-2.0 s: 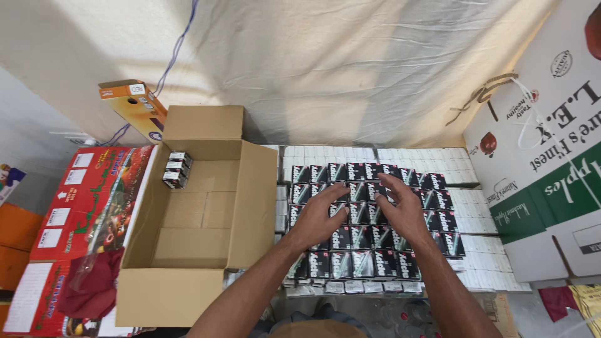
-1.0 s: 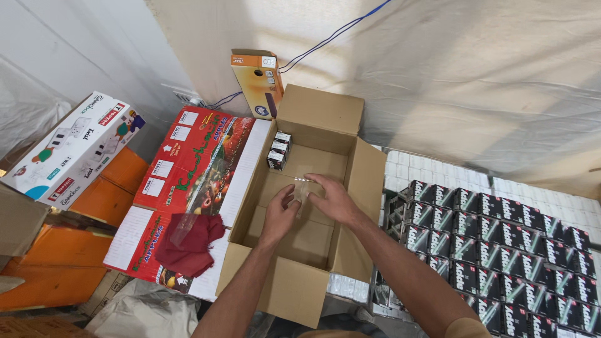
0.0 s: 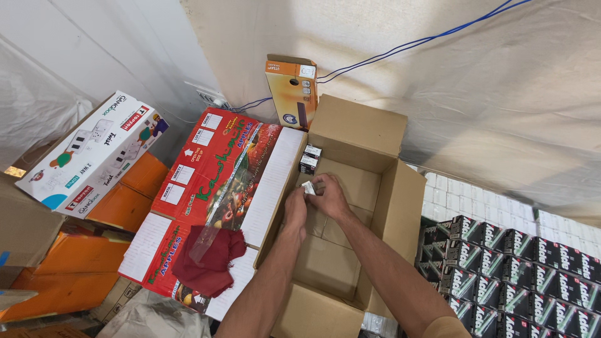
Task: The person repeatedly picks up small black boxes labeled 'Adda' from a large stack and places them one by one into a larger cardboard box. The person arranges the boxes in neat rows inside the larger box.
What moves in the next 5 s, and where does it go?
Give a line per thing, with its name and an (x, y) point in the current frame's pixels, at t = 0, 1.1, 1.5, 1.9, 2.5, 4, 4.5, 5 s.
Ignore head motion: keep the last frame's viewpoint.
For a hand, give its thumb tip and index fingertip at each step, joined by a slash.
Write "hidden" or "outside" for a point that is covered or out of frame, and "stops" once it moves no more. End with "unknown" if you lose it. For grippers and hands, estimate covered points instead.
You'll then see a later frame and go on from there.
small black Adda box: (311, 189) (406, 236) (487, 276) (593, 320) outside hidden hidden hidden
left hand: (303, 187)/(309, 189) (406, 225)/(414, 236) (494, 256)/(499, 274) outside outside (444, 252)/(447, 226) (344, 217)/(343, 197) (306, 173)/(305, 176)
right hand: (307, 196)/(312, 181) (422, 266)/(425, 223) (532, 326)/(543, 268) outside outside (484, 259)/(475, 231) (363, 213)/(362, 186) (319, 184)/(320, 159)

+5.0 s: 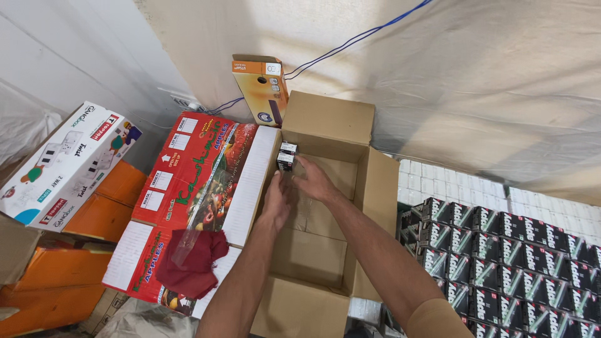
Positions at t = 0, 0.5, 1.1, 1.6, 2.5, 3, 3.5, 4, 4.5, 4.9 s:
small black Adda box: (285, 161) (287, 169) (305, 182) (360, 200) (597, 313) outside outside hidden hidden hidden
left hand: (279, 169)/(280, 172) (272, 170)/(280, 174) (308, 183)/(300, 183) (358, 185)/(361, 194) (596, 310)/outside outside outside (594, 330)/outside (548, 280)/(545, 246) (545, 280)/(540, 244)
right hand: (294, 179)/(294, 155) (281, 180)/(286, 160) (304, 191)/(300, 173) (363, 221)/(369, 183) outside outside outside outside (554, 279)/(554, 249) (555, 278)/(553, 248)

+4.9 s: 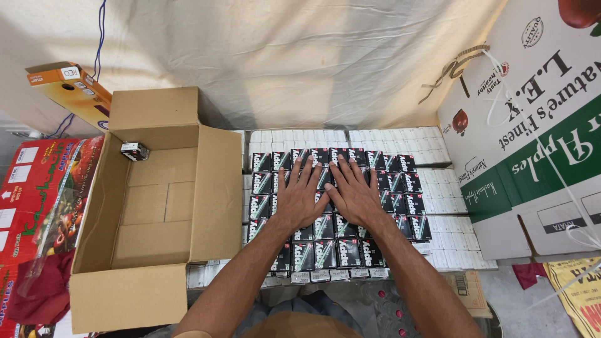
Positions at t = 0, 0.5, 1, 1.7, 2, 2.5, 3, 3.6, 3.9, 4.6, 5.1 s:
small black Adda box: (134, 151) (134, 151) (134, 151) (134, 151) (134, 151) (137, 160) (152, 171) (174, 164) (220, 167) (349, 195) (408, 203)
left hand: (328, 192)/(320, 164) (323, 190)/(319, 167) (229, 183)/(231, 165) (123, 177)/(121, 164) (92, 149)/(102, 146) (106, 151)/(122, 155) (150, 165)/(137, 167) (157, 166)/(163, 153) (203, 173)/(213, 158) (330, 196)/(336, 178) (401, 206)/(400, 189)
right hand: (326, 186)/(330, 164) (327, 179)/(329, 165) (266, 183)/(265, 161) (138, 188)/(135, 171) (122, 167)/(126, 149) (125, 164)/(129, 152) (141, 177)/(141, 165) (143, 181)/(150, 139) (201, 193)/(206, 145) (336, 221)/(356, 180) (397, 219)/(421, 184)

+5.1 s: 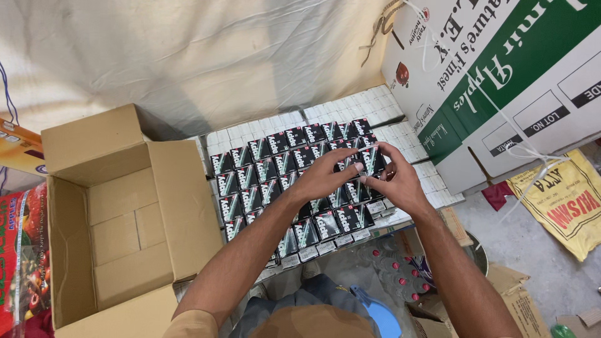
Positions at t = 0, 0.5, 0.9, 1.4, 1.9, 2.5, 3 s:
small black Adda box: (370, 161) (372, 138) (359, 124) (362, 123) hidden hidden hidden
left hand: (360, 166)/(357, 150) (363, 140)/(360, 130) (340, 143)/(343, 119) (335, 144)/(340, 120) (288, 155)/(285, 128) (155, 240)/(150, 211) (44, 259)/(42, 234)
right hand: (361, 179)/(376, 141) (365, 157)/(373, 126) (352, 139)/(364, 111) (356, 132)/(361, 112) (303, 144)/(300, 118) (172, 228)/(165, 196) (102, 234)/(117, 202)

